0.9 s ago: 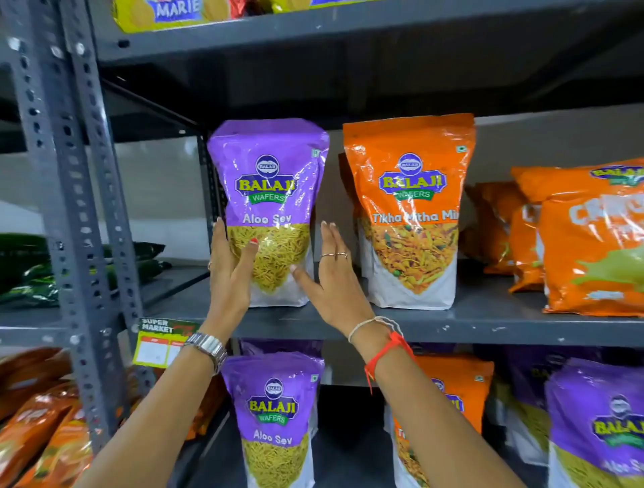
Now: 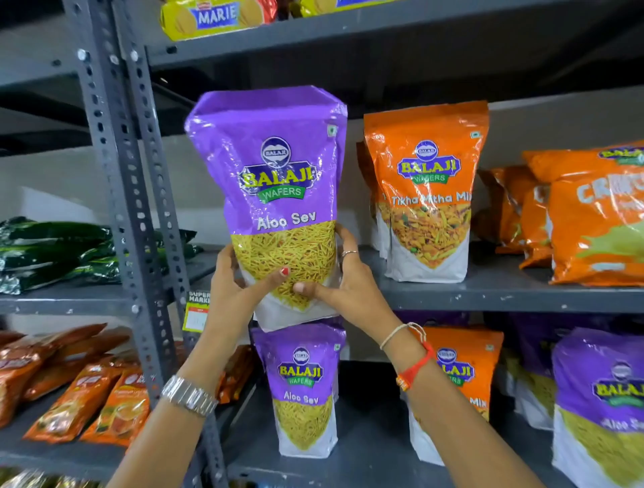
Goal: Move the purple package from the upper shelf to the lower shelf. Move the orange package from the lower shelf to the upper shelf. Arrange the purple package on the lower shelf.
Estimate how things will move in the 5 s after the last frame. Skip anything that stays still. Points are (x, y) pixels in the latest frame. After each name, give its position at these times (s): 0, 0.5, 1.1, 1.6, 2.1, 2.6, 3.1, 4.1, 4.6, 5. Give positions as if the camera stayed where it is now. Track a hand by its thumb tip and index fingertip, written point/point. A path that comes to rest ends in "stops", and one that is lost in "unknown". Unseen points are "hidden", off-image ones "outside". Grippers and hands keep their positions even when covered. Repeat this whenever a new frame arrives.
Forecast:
purple Balaji Aloo Sev package: (277, 206) (313, 363) (359, 391) (361, 381) stops
orange Balaji Tikha Mitha Mix package: (455, 387) (455, 387) (455, 387) (455, 387) (446, 382) (450, 403) (386, 315) (289, 206) stops
left hand: (287, 274)/(256, 242) (339, 450)/(293, 411) (383, 449)/(338, 423) (385, 439)/(353, 416) (438, 415)/(418, 397) (442, 446)/(424, 425) (370, 367)/(357, 355) (278, 225)/(270, 229) (263, 242)/(242, 236) (329, 381)/(315, 371)
right hand: (295, 286)/(326, 225) (343, 455)/(354, 387) (381, 458)/(386, 411) (435, 432)/(449, 411) (449, 435)/(474, 412) (455, 469)/(479, 447) (386, 396)/(412, 380) (294, 236)/(312, 234) (332, 252)/(345, 234) (378, 383)/(392, 368)

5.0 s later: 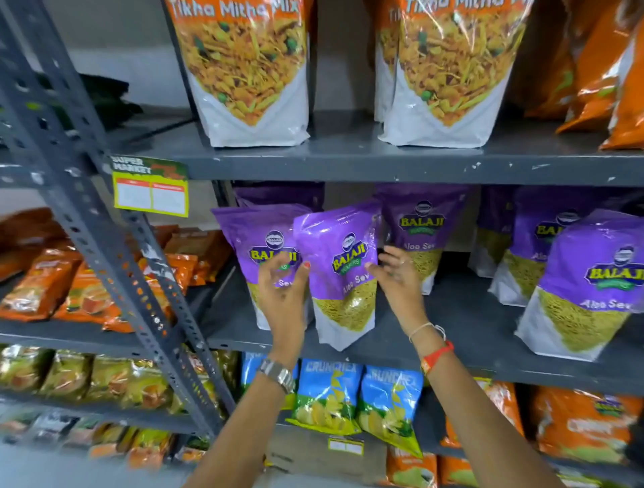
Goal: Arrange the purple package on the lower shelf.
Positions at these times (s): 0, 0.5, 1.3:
purple Balaji Aloo Sev package: (342, 274) (348, 269) (433, 262)
left hand: (304, 265)/(288, 255) (340, 302)/(315, 286) (401, 291)/(396, 286)
right hand: (360, 267)/(376, 252) (356, 288)/(357, 277) (433, 292)/(439, 286)

